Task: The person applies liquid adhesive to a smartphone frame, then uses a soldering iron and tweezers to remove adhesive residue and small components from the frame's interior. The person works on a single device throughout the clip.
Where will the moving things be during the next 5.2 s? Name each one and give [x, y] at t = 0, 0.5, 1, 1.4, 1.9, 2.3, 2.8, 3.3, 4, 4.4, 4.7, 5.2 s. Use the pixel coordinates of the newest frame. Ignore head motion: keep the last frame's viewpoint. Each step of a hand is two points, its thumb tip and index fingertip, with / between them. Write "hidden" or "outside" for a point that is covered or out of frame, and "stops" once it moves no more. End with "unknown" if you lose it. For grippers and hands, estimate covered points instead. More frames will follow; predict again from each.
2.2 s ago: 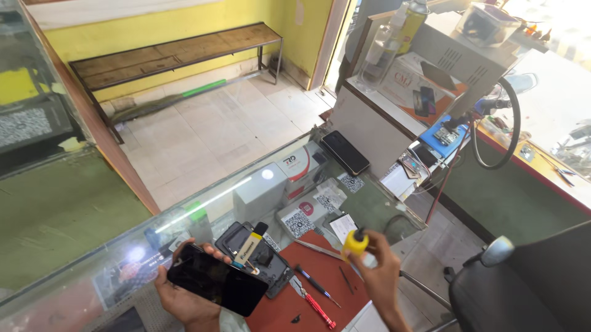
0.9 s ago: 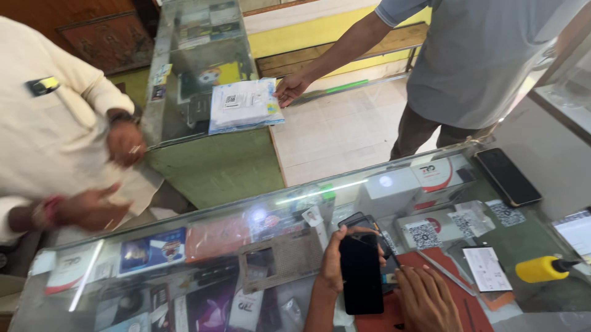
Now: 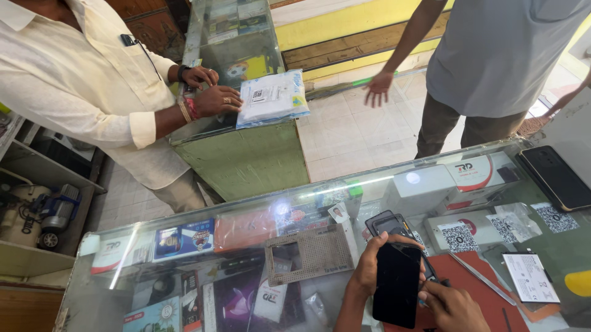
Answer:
silver smartphone mid-frame: [397, 284] [397, 283] [395, 278] [395, 277] [394, 275] [390, 269] [388, 266] [389, 270] [388, 275] [385, 269] [399, 273] [402, 273]
phone display panel with orange flex cable: [397, 284] [397, 283] [395, 278] [395, 277] [394, 275] [390, 269] [388, 266] [389, 270] [388, 275] [385, 269] [399, 273] [402, 273]
flat metal pry tool with blue and yellow label: [424, 297] [423, 294] hidden hidden hidden hidden [441, 293] [430, 316] [422, 320] [443, 293] stops
left hand: [387, 222]/[428, 240] [387, 224]/[430, 240] [378, 217]/[419, 233] [377, 214]/[415, 224] [375, 216]/[412, 223] [368, 213]/[403, 218] [358, 215]/[392, 214] [360, 215]/[397, 220] [362, 217]/[401, 225] [357, 220]/[393, 224] [368, 223]/[405, 228] [372, 225]/[409, 229]
right hand: [415, 287]/[414, 281] [410, 283]/[415, 298] [417, 292]/[415, 280] [423, 295]/[414, 274] [416, 300]/[422, 293] [407, 299]/[414, 289] [407, 293]/[413, 289] [410, 291]/[413, 312] [404, 293]/[407, 316] [420, 312]/[428, 307] [406, 300]/[431, 293] [404, 300]/[435, 309]

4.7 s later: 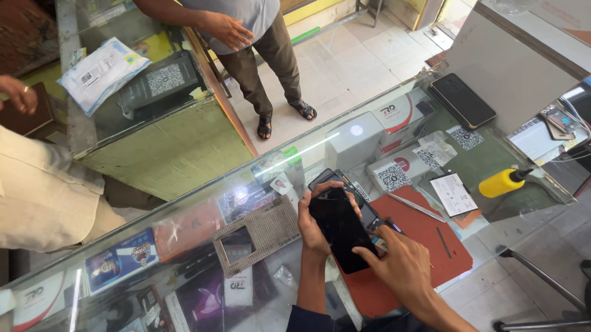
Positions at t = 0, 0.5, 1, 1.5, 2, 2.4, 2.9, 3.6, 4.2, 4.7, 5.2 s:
silver smartphone mid-frame: [344, 230] [346, 229] [351, 228] [350, 229] [350, 232] [356, 232] [341, 217] [327, 229] [318, 232] [323, 233] [313, 228]
phone display panel with orange flex cable: [344, 230] [346, 229] [350, 228] [350, 229] [350, 231] [355, 231] [336, 229] [322, 261] [305, 275] [321, 276] [314, 263]
flat metal pry tool with blue and yellow label: [377, 242] [380, 240] [382, 236] [382, 237] [375, 236] [373, 246] [370, 261] [366, 268] [363, 275] [349, 251] hidden
left hand: [305, 191]/[340, 185] [309, 192]/[344, 186] [314, 187]/[350, 180] [316, 190]/[348, 192] [321, 195]/[351, 197] [323, 192]/[353, 195] [292, 199]/[339, 191] [277, 202]/[314, 196] [276, 215]/[296, 212] [288, 216]/[299, 214] [273, 212]/[283, 212]
right hand: [356, 251]/[376, 236] [356, 251]/[383, 249] [355, 244]/[370, 241] [360, 241]/[368, 233] [347, 250]/[368, 232] [348, 248]/[371, 237] [349, 252]/[366, 251] [335, 290]/[335, 280] [331, 277]/[350, 257] [351, 256]/[358, 259] [326, 300]/[329, 256]

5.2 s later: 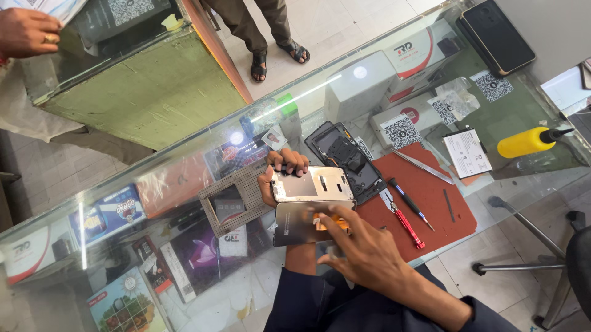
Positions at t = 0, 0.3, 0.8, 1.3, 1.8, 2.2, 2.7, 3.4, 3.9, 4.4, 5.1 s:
silver smartphone mid-frame: [312, 184] [311, 190] [312, 193] [291, 192] [311, 204] [347, 213] [356, 219] [361, 218] [362, 217] [362, 222] [364, 225]
phone display panel with orange flex cable: [312, 224] [320, 226] [317, 230] [311, 290] [419, 220] [496, 191] [479, 167] stops
flat metal pry tool with blue and yellow label: hidden hidden hidden hidden hidden [492, 219] [453, 191] [411, 202] [381, 210] [386, 221] [382, 218]
left hand: [267, 167]/[279, 167] [270, 173]/[280, 174] [268, 174]/[277, 178] [250, 173]/[260, 178] [274, 171]/[284, 178] [326, 172]/[329, 180] [346, 172]/[346, 183] [356, 169]/[356, 184] [354, 170]/[354, 185] [349, 171]/[351, 186] [358, 177]/[357, 192]
right hand: [323, 257]/[329, 215] [346, 238]/[328, 208] [329, 233]/[332, 215] [329, 282]/[332, 268] [437, 239]/[434, 221] [500, 214]/[510, 204] [437, 181]/[452, 166] [350, 220]/[354, 215] [353, 218]/[357, 216] [357, 223]/[357, 219] [357, 233]/[363, 229]

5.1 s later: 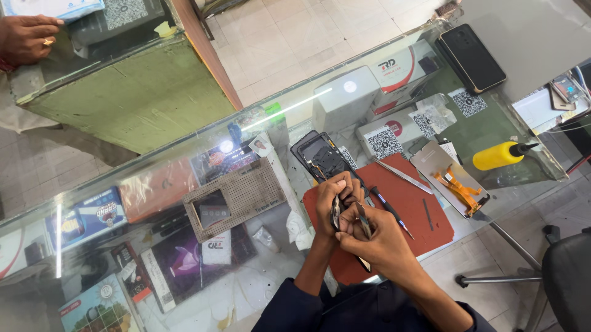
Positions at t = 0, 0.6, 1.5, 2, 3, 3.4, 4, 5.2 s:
silver smartphone mid-frame: [345, 229] [342, 224] [365, 256] [357, 250] [355, 248] [356, 249] [314, 220] [320, 217]
flat metal pry tool with blue and yellow label: [363, 222] [361, 235] [362, 228] [365, 230] [378, 228] [373, 230] [479, 207] [421, 210]
left hand: [341, 183]/[339, 197] [337, 181]/[336, 194] [366, 195]/[363, 210] [355, 190]/[351, 207] [351, 188]/[348, 205] [352, 189]/[350, 206] [290, 174]/[295, 187] [310, 168]/[312, 184]
right hand: [339, 237]/[344, 233] [333, 235]/[344, 223] [356, 234]/[360, 224] [346, 233]/[349, 230] [355, 223]/[358, 220] [350, 228]/[352, 229] [455, 196]/[466, 184] [371, 252]/[367, 241]

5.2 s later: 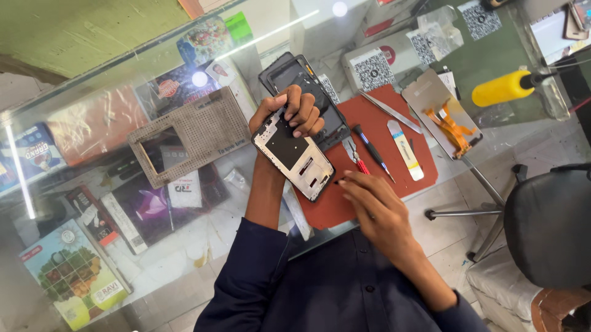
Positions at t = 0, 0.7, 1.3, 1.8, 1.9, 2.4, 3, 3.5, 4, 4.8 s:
silver smartphone mid-frame: [293, 155] [354, 263] [412, 321] [398, 324] [402, 331] outside [309, 235] [306, 210] [295, 215] [298, 219]
blue electric tool with thin metal tip: hidden hidden [431, 155] [431, 155] [431, 155] [431, 155] [445, 215] [457, 271] [359, 243] [345, 235]
left hand: [281, 95]/[284, 116] [290, 219]/[319, 212] [381, 322]/[366, 313] [373, 330]/[380, 297] outside/[389, 299] outside/[368, 320] [267, 197]/[314, 180] [283, 163]/[323, 162] [299, 187]/[294, 178] [294, 192]/[288, 169]
right hand: [348, 193]/[345, 182] [361, 277]/[361, 266] [444, 305]/[417, 301] outside outside [445, 202]/[459, 175] [383, 142]/[403, 117] [474, 261]/[467, 248] [366, 242]/[351, 216] [337, 241]/[354, 218]

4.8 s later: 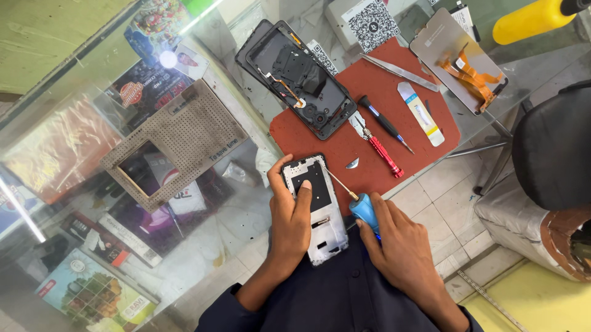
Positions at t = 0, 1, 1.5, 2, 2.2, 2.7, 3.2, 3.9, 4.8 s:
silver smartphone mid-frame: [315, 209] [313, 211] [299, 210] [295, 209] [296, 209] [294, 208] [292, 207] [298, 206] [308, 205]
blue electric tool with thin metal tip: [367, 215] [367, 217] [380, 203] [377, 199] [382, 201] [387, 199] [386, 200] [385, 221] [378, 206]
left hand: [305, 182]/[292, 156] [304, 183]/[294, 161] [300, 179]/[277, 151] [298, 180]/[280, 152] [299, 178]/[281, 151] [297, 178]/[279, 150] [298, 178]/[281, 151] [299, 182]/[278, 155] [309, 197]/[283, 173]
right hand: [360, 223]/[374, 194] [361, 225]/[374, 197] [376, 215]/[386, 178] [375, 213]/[381, 178] [379, 214]/[386, 177] [386, 213]/[389, 173] [379, 213]/[387, 174] [382, 234]/[381, 194] [347, 215]/[364, 203]

